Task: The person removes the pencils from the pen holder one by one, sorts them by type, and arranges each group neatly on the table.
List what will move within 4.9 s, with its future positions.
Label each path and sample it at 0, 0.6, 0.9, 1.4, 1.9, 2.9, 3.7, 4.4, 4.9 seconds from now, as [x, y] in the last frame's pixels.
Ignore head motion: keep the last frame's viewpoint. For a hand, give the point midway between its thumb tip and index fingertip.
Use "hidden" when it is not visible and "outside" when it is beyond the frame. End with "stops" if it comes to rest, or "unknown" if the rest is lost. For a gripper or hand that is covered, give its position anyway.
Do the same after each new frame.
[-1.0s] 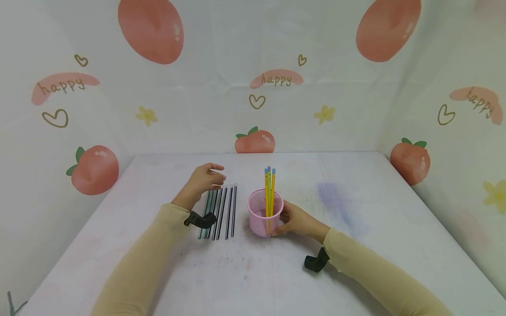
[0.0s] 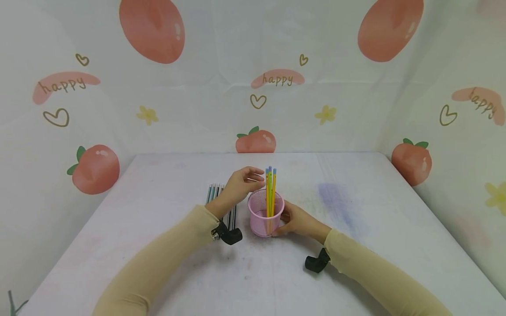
yellow pencil with blue eraser: [268, 201] [268, 201] [267, 200] [264, 194] [256, 177] [218, 170] [202, 200] [200, 209] [201, 210]
left hand: [262, 179] [266, 186] [265, 186] [261, 178] [250, 161] [214, 148] [201, 181] [200, 194] [202, 195]

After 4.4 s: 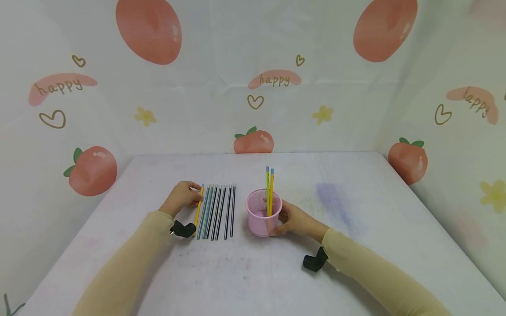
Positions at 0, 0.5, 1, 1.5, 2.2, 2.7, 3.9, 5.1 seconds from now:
yellow pencil with blue eraser: [271, 201] [271, 201] [271, 201] [271, 201] [271, 201] [271, 201] [271, 201] [277, 212]
left hand: [198, 195] [200, 196] [200, 196] [199, 195] [212, 177] [244, 173] [270, 191] [277, 208]

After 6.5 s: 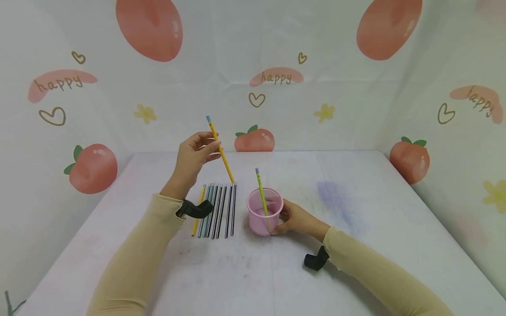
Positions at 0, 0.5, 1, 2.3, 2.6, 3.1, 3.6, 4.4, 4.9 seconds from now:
yellow pencil with blue eraser: [221, 150] [204, 163] [200, 185] [193, 210] stops
left hand: [216, 139] [200, 149] [196, 168] [193, 196] [193, 197] [194, 197] [194, 197] [193, 187] [209, 171]

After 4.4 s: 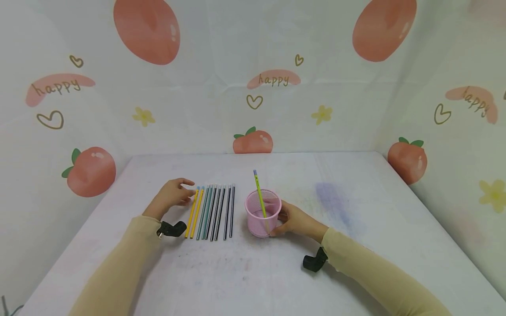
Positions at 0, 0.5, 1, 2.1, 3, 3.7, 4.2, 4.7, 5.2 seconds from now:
lime green pencil with purple eraser: [262, 202] [262, 202] [262, 202] [263, 202] [258, 192] [239, 167] [211, 161] [200, 177] [189, 195]
left hand: [191, 189] [207, 173] [232, 174] [256, 186] [251, 177] [229, 149] [200, 141] [193, 156] [189, 175]

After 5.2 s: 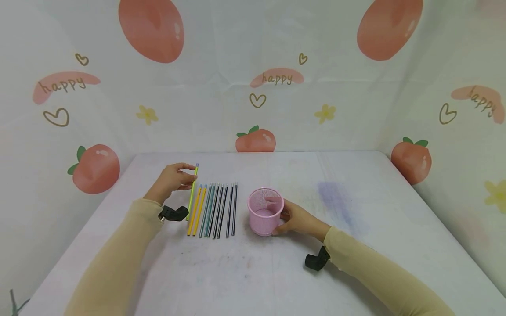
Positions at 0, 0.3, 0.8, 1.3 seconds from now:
lime green pencil with purple eraser: [192, 193] [190, 201] [189, 209] [188, 211]
left hand: [192, 173] [190, 182] [189, 192] [190, 194]

